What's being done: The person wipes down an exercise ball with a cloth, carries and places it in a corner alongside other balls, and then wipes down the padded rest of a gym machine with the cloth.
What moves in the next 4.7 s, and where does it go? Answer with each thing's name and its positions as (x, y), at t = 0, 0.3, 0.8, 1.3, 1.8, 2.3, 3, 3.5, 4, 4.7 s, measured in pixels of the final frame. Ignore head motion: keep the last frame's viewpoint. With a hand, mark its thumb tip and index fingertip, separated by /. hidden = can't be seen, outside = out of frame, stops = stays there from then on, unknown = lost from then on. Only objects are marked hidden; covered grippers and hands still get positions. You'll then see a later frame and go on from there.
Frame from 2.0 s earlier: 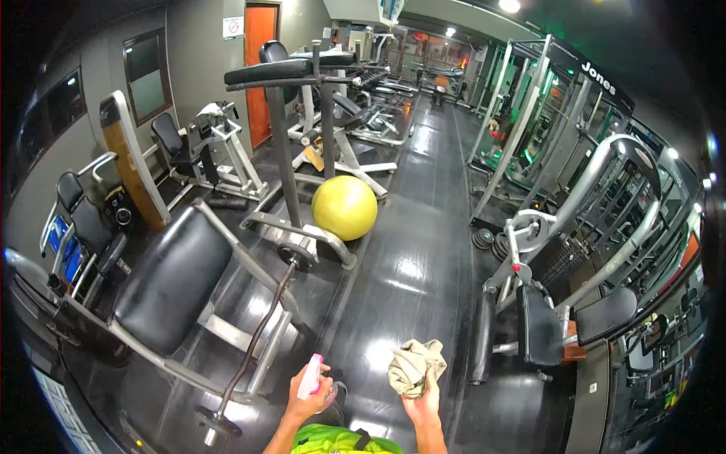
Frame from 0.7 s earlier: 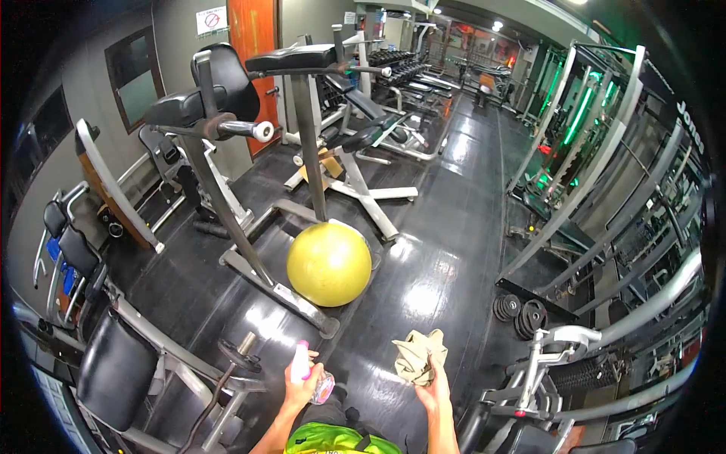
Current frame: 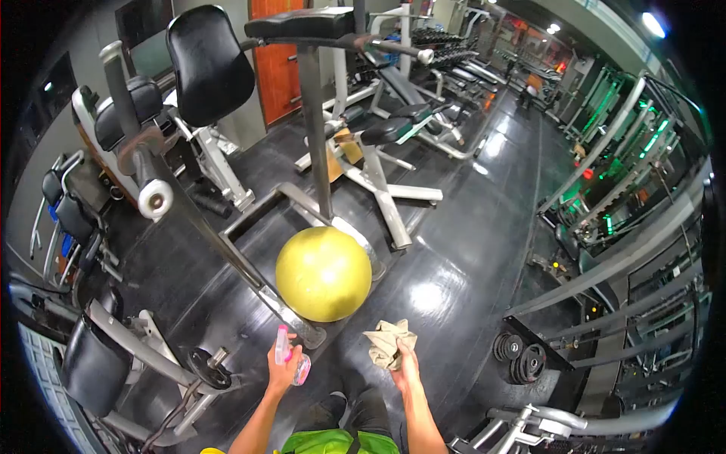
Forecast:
yellow exercise ball: (323, 274) (323, 274) (323, 273) (323, 275) (325, 279) (325, 274) (331, 283) (344, 296) (360, 320) (372, 361)
pink and clear spray bottle: (289, 354) (297, 319) (311, 308) (312, 327) (307, 342) (312, 323) (309, 329) (316, 348) (319, 374) (354, 428)
beige cloth: (390, 343) (367, 297) (337, 277) (342, 292) (348, 302) (340, 281) (336, 286) (363, 320) (363, 337) (393, 399)
left hand: (300, 348)/(294, 338) (303, 312)/(299, 304) (317, 302)/(308, 291) (318, 321)/(310, 312) (312, 338)/(304, 326) (316, 319)/(309, 309) (314, 323)/(306, 315) (322, 344)/(318, 333) (326, 371)/(321, 361) (360, 423)/(353, 414)
right hand: (400, 340)/(394, 334) (371, 292)/(369, 293) (336, 274)/(336, 261) (344, 290)/(341, 275) (348, 299)/(347, 283) (344, 277)/(341, 267) (339, 284)/(334, 266) (369, 322)/(364, 305) (369, 338)/(369, 319) (398, 398)/(394, 380)

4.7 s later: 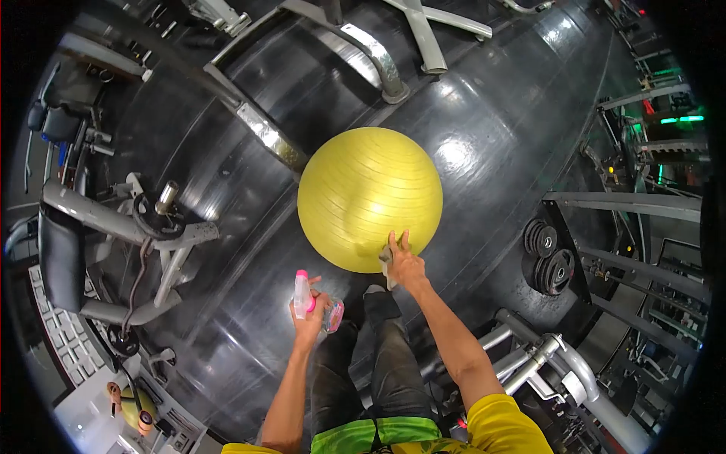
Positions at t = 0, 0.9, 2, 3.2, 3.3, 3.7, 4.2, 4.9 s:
yellow exercise ball: (370, 200) (363, 254) (336, 319) (342, 331) (342, 331) stops
pink and clear spray bottle: (311, 302) (297, 374) (295, 407) (319, 437) (326, 439) (339, 452) outside (361, 447)
beige cloth: (387, 263) (375, 323) (343, 384) (363, 396) (365, 397) (367, 397) (370, 389) (409, 404)
left hand: (321, 295)/(315, 278) (302, 367)/(297, 360) (296, 401)/(289, 394) (321, 433)/(313, 426) (329, 435)/(320, 429) (344, 446)/(331, 443) (351, 450)/(343, 447) (362, 442)/(361, 441)
right hand: (394, 262)/(392, 233) (382, 317)/(376, 289) (348, 379)/(330, 364) (367, 393)/(348, 380) (368, 394)/(349, 380) (366, 394)/(349, 379) (374, 388)/(369, 374) (419, 402)/(404, 402)

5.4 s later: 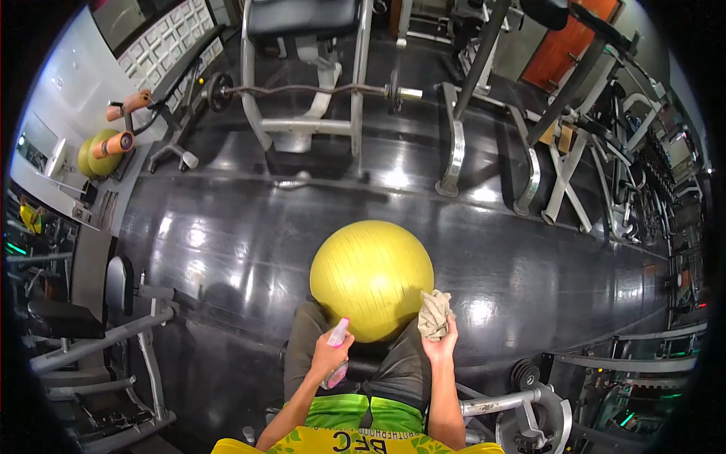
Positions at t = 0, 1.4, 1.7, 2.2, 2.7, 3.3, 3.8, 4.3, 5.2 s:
pink and clear spray bottle: (337, 346) (327, 313) (329, 313) (323, 306) (315, 305) (319, 302) (306, 300) stops
beige cloth: (434, 314) (409, 270) (366, 269) (400, 242) (367, 245) (388, 237) (372, 232) (337, 250) (374, 252)
left hand: (352, 337)/(350, 338) (342, 309)/(341, 302) (344, 308)/(343, 302) (338, 302)/(337, 296) (330, 300)/(329, 293) (334, 296)/(333, 290) (324, 298)/(323, 288) stops
right hand: (450, 315)/(440, 302) (418, 281)/(406, 272) (371, 289)/(364, 269) (416, 251)/(403, 241) (372, 261)/(360, 249) (386, 250)/(382, 235) (386, 239)/(376, 231) (340, 265)/(330, 262) (366, 270)/(365, 247)

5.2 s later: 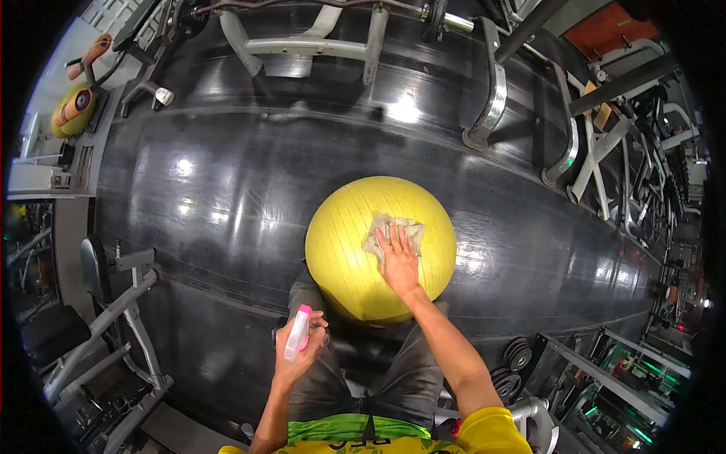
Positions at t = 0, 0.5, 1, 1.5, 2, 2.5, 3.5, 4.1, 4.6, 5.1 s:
pink and clear spray bottle: (301, 335) (305, 333) (305, 336) (290, 330) (318, 338) (326, 332) (309, 342) (309, 339) (322, 336) (321, 327)
beige cloth: (392, 236) (386, 231) (392, 278) (325, 234) (391, 284) (439, 179) (406, 272) (450, 230) (359, 295) (434, 208)
left hand: (323, 329)/(320, 314) (325, 329)/(323, 314) (325, 331)/(324, 317) (308, 322)/(306, 310) (339, 332)/(337, 318) (344, 326)/(342, 313) (329, 335)/(326, 323) (328, 334)/(326, 322) (341, 330)/(339, 317) (340, 323)/(339, 312)
right hand: (380, 258)/(382, 230) (373, 248)/(371, 227) (405, 269)/(405, 262) (319, 258)/(315, 247) (413, 300)/(395, 301) (439, 191)/(443, 177) (387, 297)/(388, 278) (457, 237)/(461, 230) (362, 311)/(364, 306) (424, 215)/(428, 208)

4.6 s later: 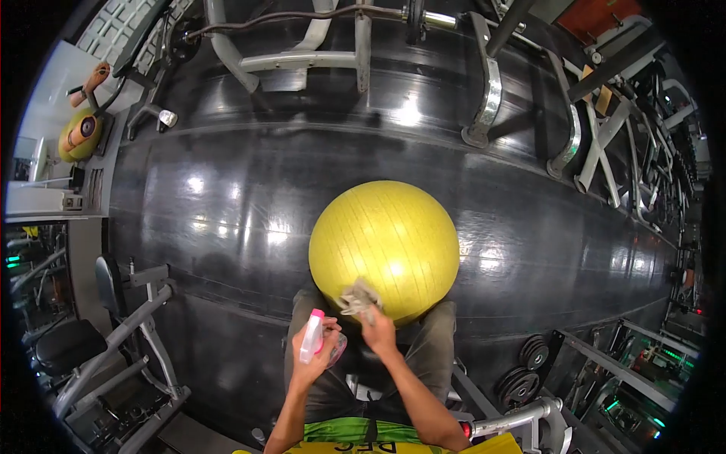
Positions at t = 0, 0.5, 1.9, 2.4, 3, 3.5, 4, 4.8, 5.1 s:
yellow exercise ball: (383, 254) (383, 254) (383, 254) (383, 254) (384, 237) (372, 225) (373, 232) (387, 257) (384, 258)
pink and clear spray bottle: (316, 339) (316, 332) (295, 333) (315, 313) (319, 261) (290, 248) (288, 253) (328, 258) (343, 305)
beige cloth: (360, 300) (429, 208) (318, 250) (422, 201) (465, 235) (457, 225) (458, 238) (454, 254) (451, 253)
left hand: (335, 333)/(333, 321) (335, 327)/(334, 316) (312, 329)/(310, 315) (328, 307)/(326, 292) (331, 250)/(321, 228) (304, 228)/(296, 224) (300, 233)/(297, 226) (339, 264)/(336, 249) (362, 311)/(362, 299)
right hand: (362, 315)/(365, 310) (419, 217)/(423, 209) (328, 268)/(323, 265) (437, 224)/(432, 209) (462, 244)/(469, 238) (460, 227)/(463, 227) (454, 234)/(451, 231) (443, 277)/(450, 256) (439, 278)/(444, 258)

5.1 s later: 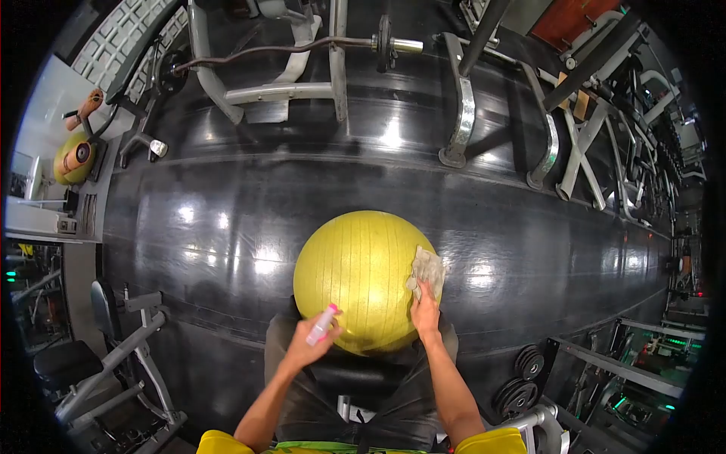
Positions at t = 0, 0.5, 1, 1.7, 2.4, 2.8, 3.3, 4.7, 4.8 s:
pink and clear spray bottle: (321, 326) (334, 357) (332, 354) (326, 362) (320, 361) (311, 362) (289, 356) (300, 372) (302, 372)
beige cloth: (427, 272) (442, 274) (388, 259) (382, 262) (323, 263) (348, 243) (333, 233) (344, 320) (369, 293)
left hand: (338, 331)/(338, 320) (354, 356)/(352, 353) (351, 349)/(350, 344) (343, 360)/(342, 354) (340, 360)/(339, 353) (330, 362)/(330, 354) (305, 352)/(307, 341) (320, 368)/(317, 357) (320, 368)/(319, 357)
right hand: (416, 297)/(420, 278) (449, 281)/(449, 273) (376, 287)/(374, 267) (373, 295)/(367, 277) (323, 287)/(309, 283) (363, 261)/(348, 254) (326, 256)/(317, 248) (353, 322)/(350, 320) (380, 296)/(379, 291)

